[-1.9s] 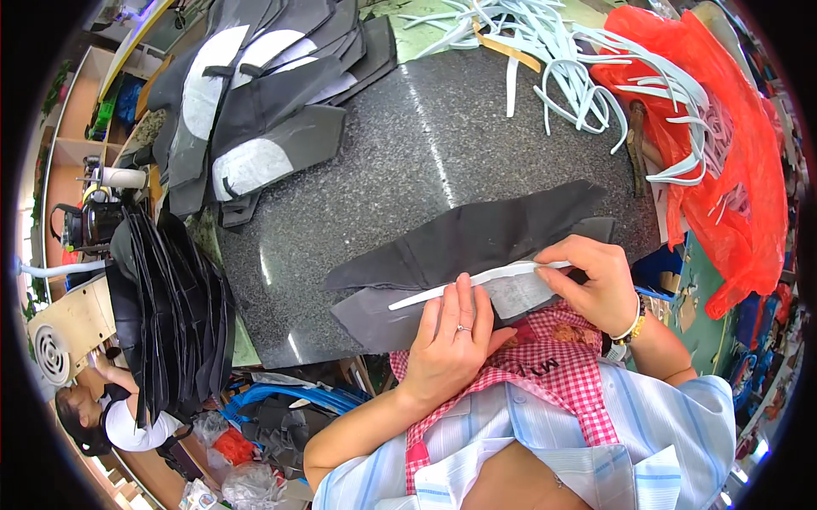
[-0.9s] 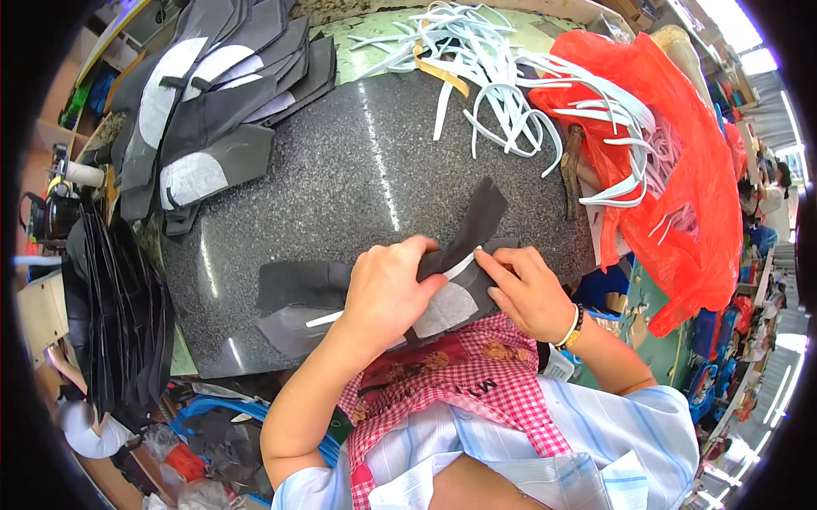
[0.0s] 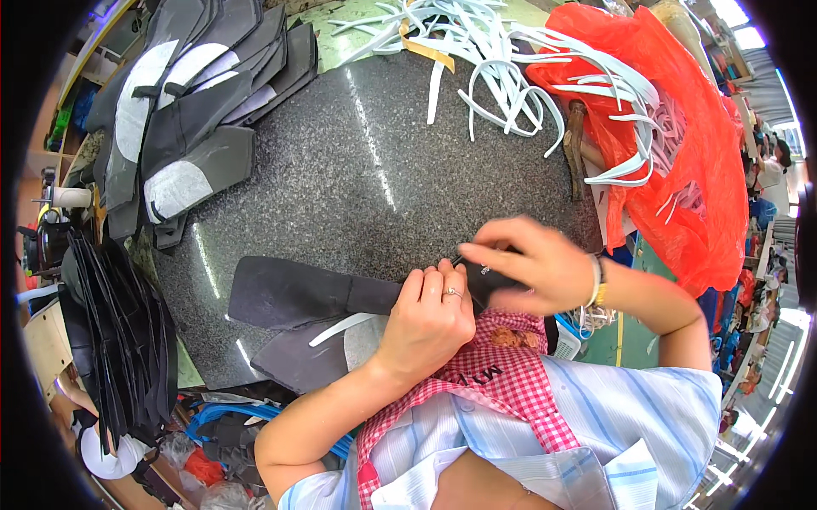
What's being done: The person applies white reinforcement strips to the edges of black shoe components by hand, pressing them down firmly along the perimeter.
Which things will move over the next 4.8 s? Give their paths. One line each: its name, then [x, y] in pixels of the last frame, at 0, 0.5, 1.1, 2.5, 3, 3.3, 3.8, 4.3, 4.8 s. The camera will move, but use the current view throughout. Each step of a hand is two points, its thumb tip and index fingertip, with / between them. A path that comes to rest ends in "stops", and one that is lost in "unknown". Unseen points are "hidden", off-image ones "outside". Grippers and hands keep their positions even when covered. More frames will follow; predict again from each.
black shoe component with white patch: [380, 306] [388, 305] [367, 305] [376, 298] [378, 284] [381, 286] [384, 307] [380, 319] [399, 308]
white reinforcement strip: [355, 320] [365, 311] [353, 308] [369, 301] [369, 300] [369, 301] [347, 301] [327, 301] hidden
left hand: [448, 301]/[454, 268] [362, 336]/[359, 322] [317, 335]/[314, 310] [373, 332]/[370, 306] [366, 322]/[363, 301] [369, 319]/[364, 300] [370, 330]/[355, 315] [361, 329]/[330, 305] [302, 309]/[299, 320]
right hand: [498, 296]/[460, 259] [427, 325]/[399, 299] [391, 304]/[373, 286] [374, 282]/[369, 270] [379, 290]/[380, 271] [375, 283]/[387, 281] [399, 328]/[387, 313] [358, 310]/[348, 294] [377, 349]/[348, 328]

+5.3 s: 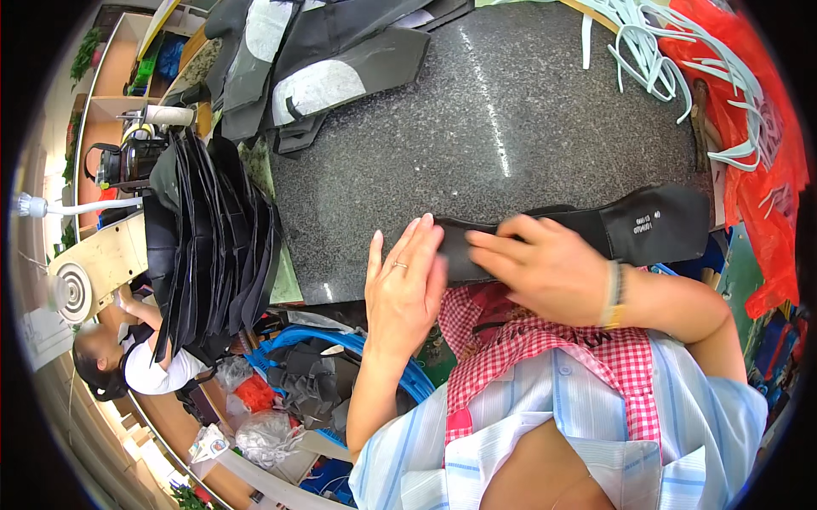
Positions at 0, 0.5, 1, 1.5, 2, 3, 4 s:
black shoe component with white patch: [523, 242] [540, 238] [548, 232] [551, 237] [546, 262] [162, 244] [162, 244]
black shoe component with white patch: [259, 36] [259, 36] [259, 36] [259, 36] [259, 36] outside [523, 204]
left hand: [446, 265]/[442, 232] [530, 286]/[536, 256] [530, 262]/[523, 239] [540, 282]/[554, 254] [513, 282]/[535, 273] [266, 27]/[244, 7] [544, 272]/[539, 251]
right hand: [521, 284]/[490, 248] [581, 279]/[553, 254] [570, 252]/[560, 237] [621, 274]/[596, 237] [488, 235]/[454, 197] [593, 120]/[583, 94] [616, 227]/[584, 241]

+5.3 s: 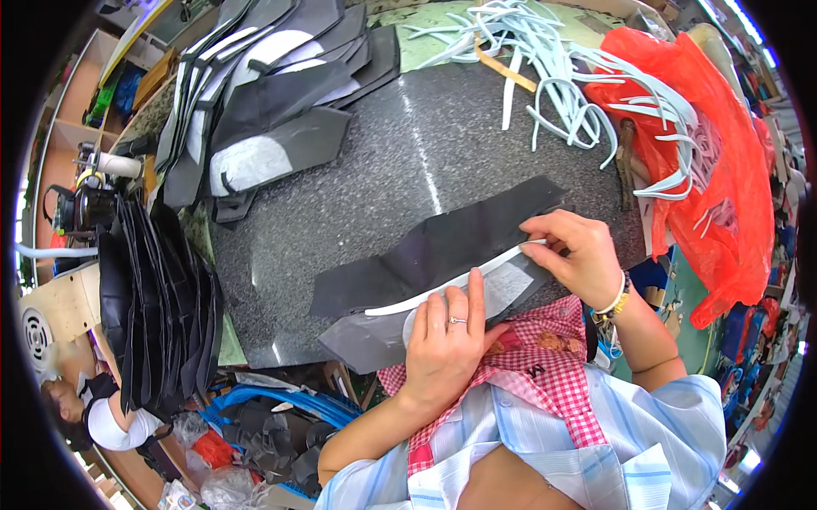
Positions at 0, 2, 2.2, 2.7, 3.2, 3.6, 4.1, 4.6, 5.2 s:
black shoe component with white patch: [434, 274] [416, 330] [424, 309] [393, 329] [415, 329] [415, 325] [422, 320] [434, 320] [106, 342]
white reinforcement strip: [457, 283] [389, 330] [388, 315] [387, 313] hidden hidden hidden hidden hidden
left hand: [496, 326]/[471, 280] [486, 314]/[491, 280] [432, 355]/[424, 324] [390, 351]/[371, 318] [333, 316]/[323, 327] [323, 313]/[313, 316] [427, 360]/[426, 328] [440, 351]/[441, 331] [219, 242]/[187, 202]
right hand: [530, 249]/[530, 229] [527, 307]/[493, 265] [502, 321]/[468, 297] [425, 323]/[402, 295] [438, 370]/[408, 339] [436, 379]/[378, 336] [482, 352]/[452, 333] [479, 353]/[462, 339] [486, 238]/[484, 229]

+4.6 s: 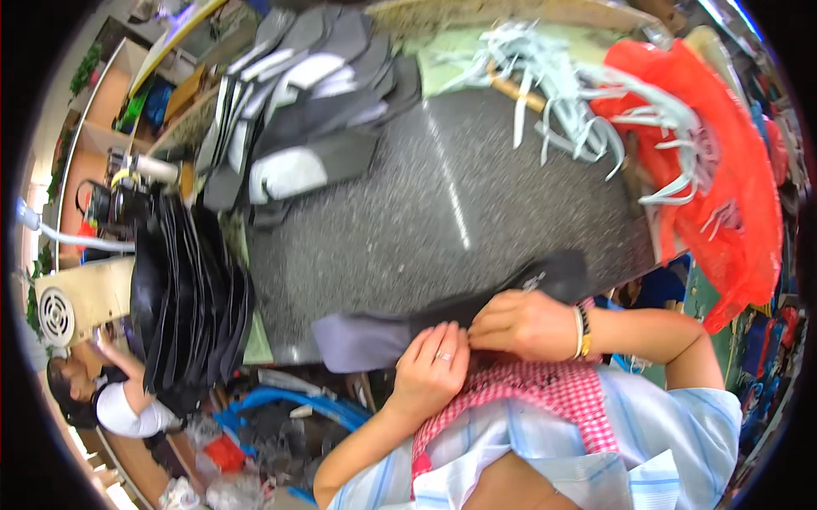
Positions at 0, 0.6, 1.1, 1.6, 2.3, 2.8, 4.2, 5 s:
black shoe component with white patch: [453, 319] [153, 301] stops
black shoe component with white patch: [306, 153] [306, 153] [366, 226] [404, 217] [432, 275] [422, 290] [422, 290] [434, 285]
white reinforcement strip: hidden hidden hidden [576, 172] [568, 300] [629, 343] [481, 325] [433, 304]
tan tape strip: [516, 92] [516, 92] [499, 136] [612, 185] [589, 263] [620, 276] [613, 251] [613, 251]
left hand: [459, 353]/[461, 333] [259, 239]/[232, 199] [354, 267]/[359, 231] [390, 266]/[390, 228] [504, 337]/[498, 293] [556, 381]/[558, 370] [416, 339]/[407, 332] [409, 322]/[400, 310]
right hand: [495, 354]/[480, 340] [504, 246]/[502, 238] [513, 231]/[520, 226] [600, 167]/[587, 166] [593, 269]/[570, 280] [665, 376]/[647, 353] [486, 325]/[485, 316] [473, 305]/[475, 296]

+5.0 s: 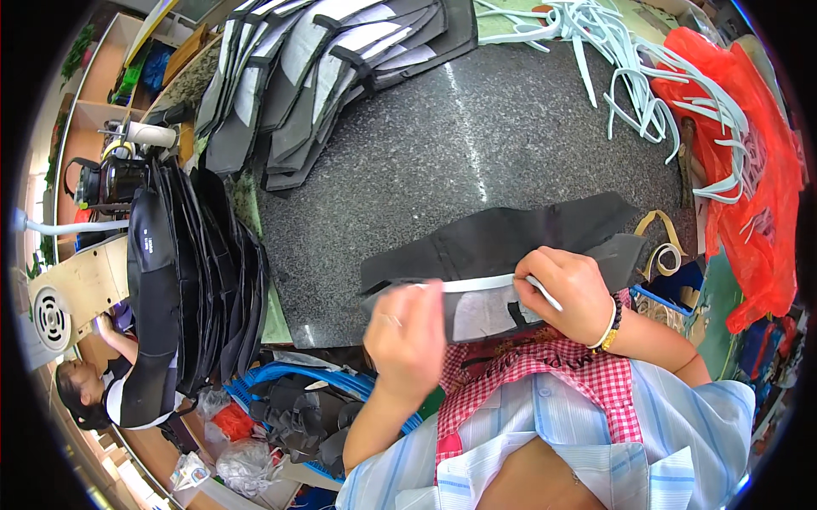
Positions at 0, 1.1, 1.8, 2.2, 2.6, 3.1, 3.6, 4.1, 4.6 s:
black shoe component with white patch: [498, 268] [506, 265] [500, 297] [495, 295] [498, 290] [469, 299] [472, 297] [470, 298] [498, 300]
white reinforcement strip: [483, 283] [541, 264] [452, 293] [447, 287] [454, 278] [444, 278] [445, 278] [448, 277] hidden
left hand: [454, 302]/[446, 290] [538, 265]/[542, 210] [544, 294]/[557, 263] [544, 303]/[553, 275] [467, 328]/[472, 296] [432, 309]/[415, 280] [413, 304]/[417, 278] [415, 301]/[415, 274] [423, 319]/[417, 300]
right hand: [524, 285]/[528, 275] [591, 262]/[593, 227] [616, 252]/[588, 225] [571, 309]/[557, 254] [526, 311]/[503, 271] [489, 289]/[472, 264] [489, 289]/[471, 266] [487, 285]/[469, 259] [489, 326]/[462, 299]

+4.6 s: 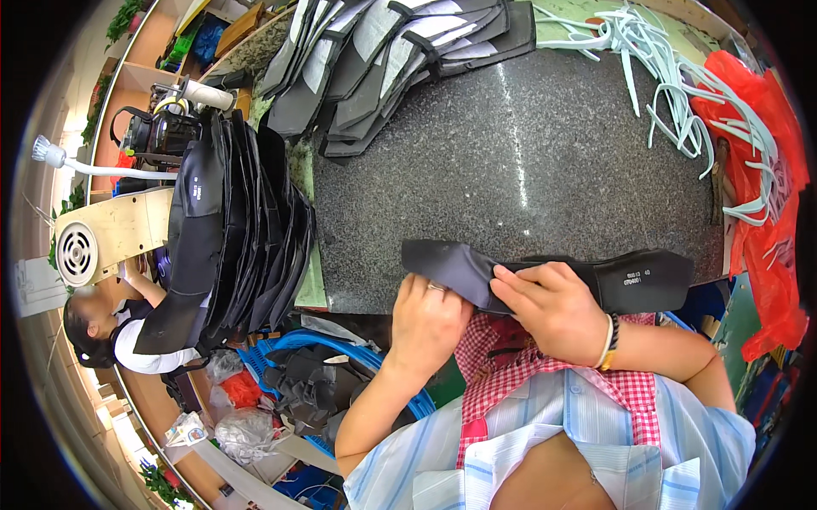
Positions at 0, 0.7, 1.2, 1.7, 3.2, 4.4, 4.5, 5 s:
black shoe component with white patch: [536, 280] [536, 280] [532, 282] [536, 281] [180, 250] [189, 252] stops
black shoe component with white patch: hidden hidden hidden hidden [398, 11] [489, 70] [493, 64] [548, 231]
white reinforcement strip: hidden hidden hidden hidden hidden [673, 111] [676, 119] [690, 136]
left hand: [459, 299]/[456, 280] [432, 257]/[414, 270] [419, 246]/[412, 249] [511, 323]/[530, 300] [230, 185]/[214, 197] [463, 112]/[449, 67] [452, 105]/[449, 61] [530, 293]/[546, 276]
right hand: [522, 312]/[500, 281] [506, 345]/[480, 286] [494, 337]/[456, 265] [568, 328]/[548, 305] [647, 245]/[644, 217] [664, 141]/[668, 129] [676, 130]/[679, 123] [687, 139]/[684, 115]

